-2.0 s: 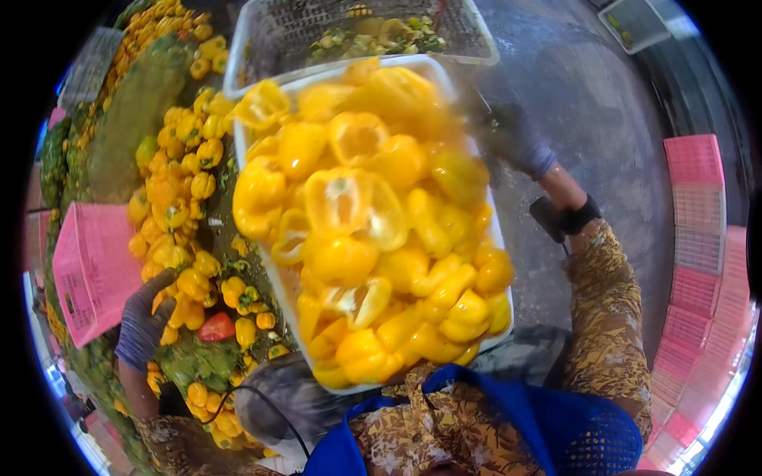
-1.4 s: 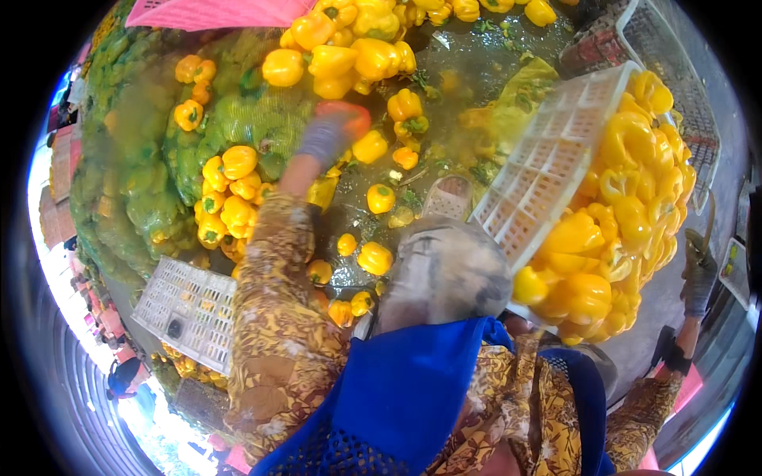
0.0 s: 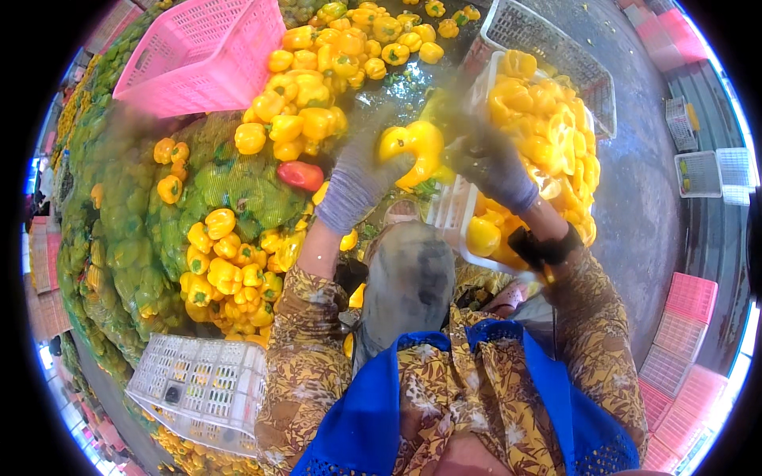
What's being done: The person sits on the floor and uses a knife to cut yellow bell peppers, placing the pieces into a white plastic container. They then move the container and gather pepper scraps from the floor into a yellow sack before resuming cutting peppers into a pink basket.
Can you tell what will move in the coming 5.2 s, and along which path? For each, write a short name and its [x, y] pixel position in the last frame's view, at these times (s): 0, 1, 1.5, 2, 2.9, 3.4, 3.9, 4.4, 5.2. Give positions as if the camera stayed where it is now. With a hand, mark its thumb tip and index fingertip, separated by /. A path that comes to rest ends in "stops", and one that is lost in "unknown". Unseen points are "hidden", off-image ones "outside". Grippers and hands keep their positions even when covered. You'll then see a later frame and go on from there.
curved knife: [450, 119] [468, 78] [478, 120] [471, 147] [558, 92] [671, 158] [657, 136] [639, 111] [550, 85]
large yellow bell pepper: [411, 152] [459, 130] [477, 140] [464, 150] [514, 131] [629, 167] [634, 175] [581, 116] [547, 97]
left hand: [413, 163]/[383, 106] [477, 157]/[425, 57] [461, 132]/[458, 114] [465, 139]/[464, 118] [494, 141]/[486, 108] [533, 89]/[545, 67] [580, 117]/[573, 84] [571, 91]/[574, 81] [541, 112]/[548, 77]
right hand: [451, 161]/[447, 118] [490, 168]/[491, 106] [485, 159]/[498, 117] [480, 170]/[478, 119] [521, 127]/[527, 98] [655, 166]/[638, 151] [658, 172]/[641, 159] [607, 138]/[616, 104] [558, 110]/[581, 69]

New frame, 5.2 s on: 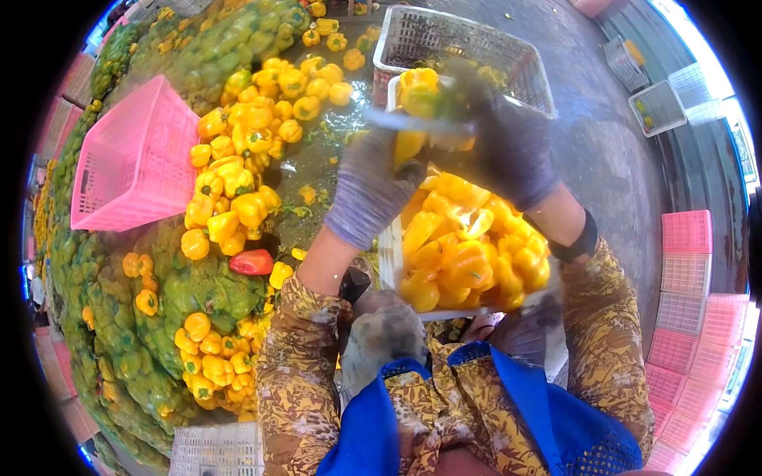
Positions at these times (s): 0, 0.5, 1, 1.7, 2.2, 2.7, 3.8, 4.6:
curved knife: [417, 124] [423, 148] [436, 92] [563, 27] [407, 179] [517, 35] [495, 101] [372, 174]
large yellow bell pepper: [426, 133] [423, 123] [414, 114] [444, 82] [355, 89] [415, 75] hidden hidden
left hand: [419, 161]/[416, 110] [426, 151]/[411, 118] [417, 132]/[408, 98] [430, 81]/[431, 66] [349, 90]/[343, 82] [401, 83]/[409, 56] [316, 316]/[301, 294] [340, 190]/[340, 156]
right hand: [439, 149]/[452, 83] [440, 148]/[446, 108] [438, 110]/[447, 72] [509, 20]/[511, 15] [439, 169]/[435, 156] [500, 61]/[500, 32] [482, 103]/[486, 94] [412, 211]/[399, 186]

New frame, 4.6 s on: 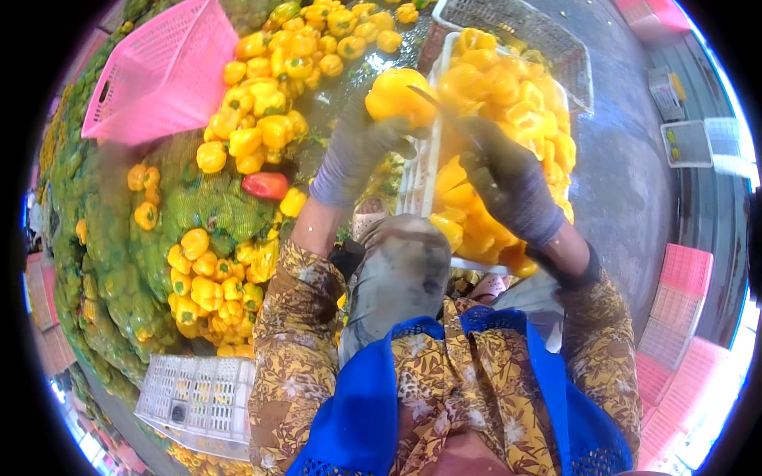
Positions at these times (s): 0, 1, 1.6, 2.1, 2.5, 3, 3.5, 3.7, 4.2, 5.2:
curved knife: [441, 109] hidden [564, 65] [628, 58] [589, 78] [539, 106] [583, 84] [590, 94] [643, 96] [595, 98]
round yellow bell pepper: [400, 99] [480, 128] [510, 109] [494, 95] [500, 93] [534, 119] [529, 126] [503, 120] hidden hidden
left hand: [405, 114]/[405, 83] [497, 134]/[477, 109] [502, 91]/[506, 93] [497, 95]/[508, 72] [509, 102]/[507, 69] [538, 136]/[545, 86] [538, 124]/[538, 106] [516, 117]/[518, 95] [532, 52]/[538, 30] [308, 209]/[299, 198]
right hand: [474, 161]/[467, 130] [473, 165]/[487, 94] [492, 142]/[513, 82] [610, 81]/[573, 64] [560, 100]/[568, 84] [531, 146]/[535, 128] [557, 141]/[549, 147] [576, 145]/[553, 146] [618, 114]/[611, 103] [570, 139]/[560, 122]

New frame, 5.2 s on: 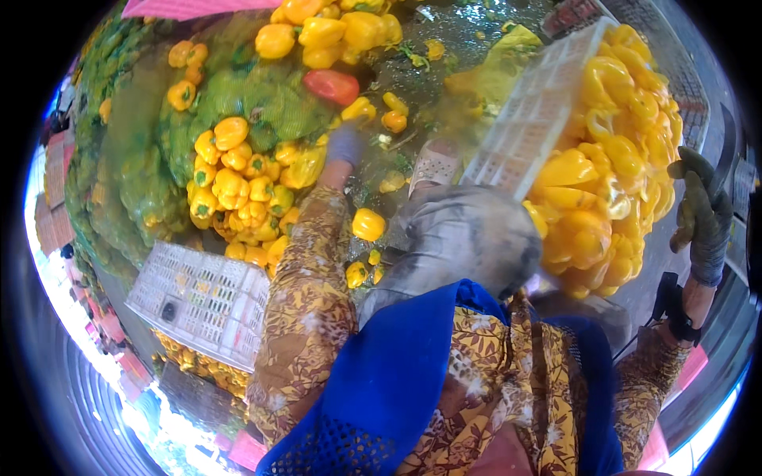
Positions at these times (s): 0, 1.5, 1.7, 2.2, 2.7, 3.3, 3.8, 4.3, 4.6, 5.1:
curved knife: [725, 155] [717, 144] [688, 161] [707, 212] [701, 201] [708, 200] [701, 178] [707, 184] [703, 173] [734, 230]
small orange-yellow bell pepper: [394, 120] [579, 109] [576, 139] [596, 146] [603, 156] [614, 146] [608, 153] [609, 143] [601, 141] [610, 127]
left hand: [370, 127]/[363, 113] [624, 166]/[664, 120] [621, 204]/[652, 148] [673, 214]/[676, 178] [664, 194]/[669, 181] [671, 207]/[675, 174] [673, 210]/[672, 183] [668, 213]/[670, 178] [662, 205]/[681, 182] [677, 199]/[695, 175]
right hand: [694, 177]/[685, 152] [686, 179]/[659, 161] [657, 195]/[652, 169] [684, 226]/[663, 204] [674, 241]/[670, 215] [673, 224]/[691, 193] [669, 218]/[686, 197] [674, 207]/[685, 193] [676, 212]/[678, 194] [721, 222]/[712, 201]

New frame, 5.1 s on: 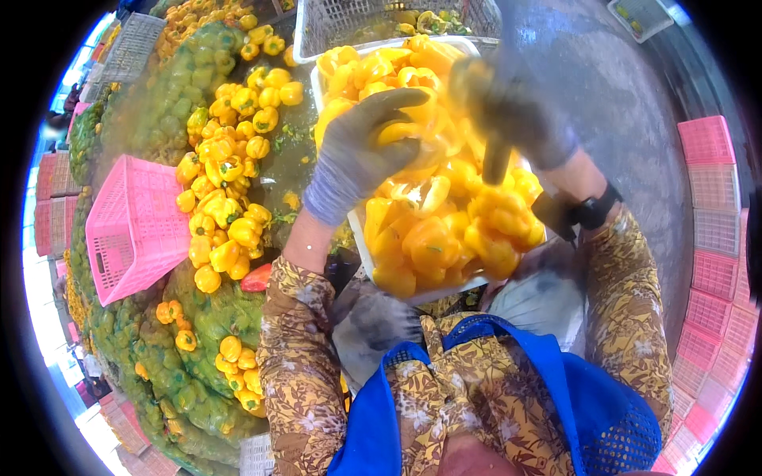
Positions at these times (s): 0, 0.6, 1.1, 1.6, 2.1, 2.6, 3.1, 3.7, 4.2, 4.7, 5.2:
curved knife: [506, 54] [544, 43] [566, 49] [353, 207] hidden hidden hidden [617, 144] [488, 93] [274, 220] [202, 285]
left hand: [420, 146]/[419, 98] [448, 143]/[472, 113] [436, 179]/[464, 134] [295, 318]/[291, 312] [374, 339]/[369, 326] [340, 341]/[335, 331] [313, 258]/[310, 250] [291, 174]/[295, 155] [275, 256]/[271, 233] [329, 355]/[331, 347] [338, 436]/[338, 427]
right hand: [473, 84]/[458, 82] [521, 64]/[514, 52] [538, 85]/[524, 72] [393, 248]/[376, 225] [326, 286]/[308, 272] [339, 261]/[319, 248] [366, 193]/[349, 171] [602, 160]/[602, 147] [563, 173]/[554, 142] [437, 111]/[416, 104] [222, 283]/[219, 273]

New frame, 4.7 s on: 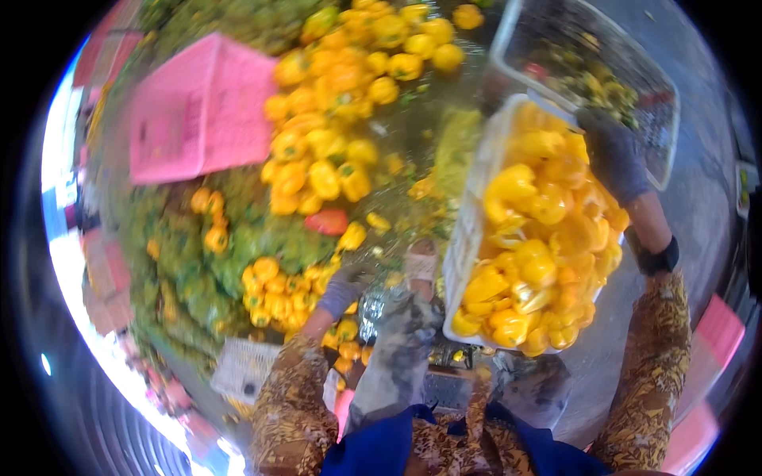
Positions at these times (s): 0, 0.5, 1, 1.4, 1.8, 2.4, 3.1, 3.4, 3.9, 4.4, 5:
curved knife: [439, 133] [288, 156] [391, 303] [478, 411] hidden hidden hidden hidden hidden hidden hidden
white plastic crate of cut peppers: [533, 228] [533, 228] [533, 228] [533, 228] [533, 228] [524, 248] [498, 228] [490, 229] [483, 226] [490, 221] [511, 257]
left hand: [371, 280]/[376, 273] [336, 363]/[340, 354] [348, 329]/[351, 321] [382, 251]/[384, 248] [565, 150]/[560, 144] [528, 135]/[541, 117] [534, 147]/[537, 136] [539, 162]/[536, 156] [542, 164]/[536, 161] [544, 117]/[534, 120] [555, 131]/[548, 136]
right hand: [593, 135]/[581, 122] [317, 164]/[315, 154] [479, 320]/[477, 300] [505, 405]/[506, 394] [525, 387]/[521, 381] [455, 384]/[443, 379] [486, 346]/[478, 343] [496, 343]/[491, 340] [505, 338]/[503, 336] [513, 351]/[511, 351] [505, 370]/[502, 353]

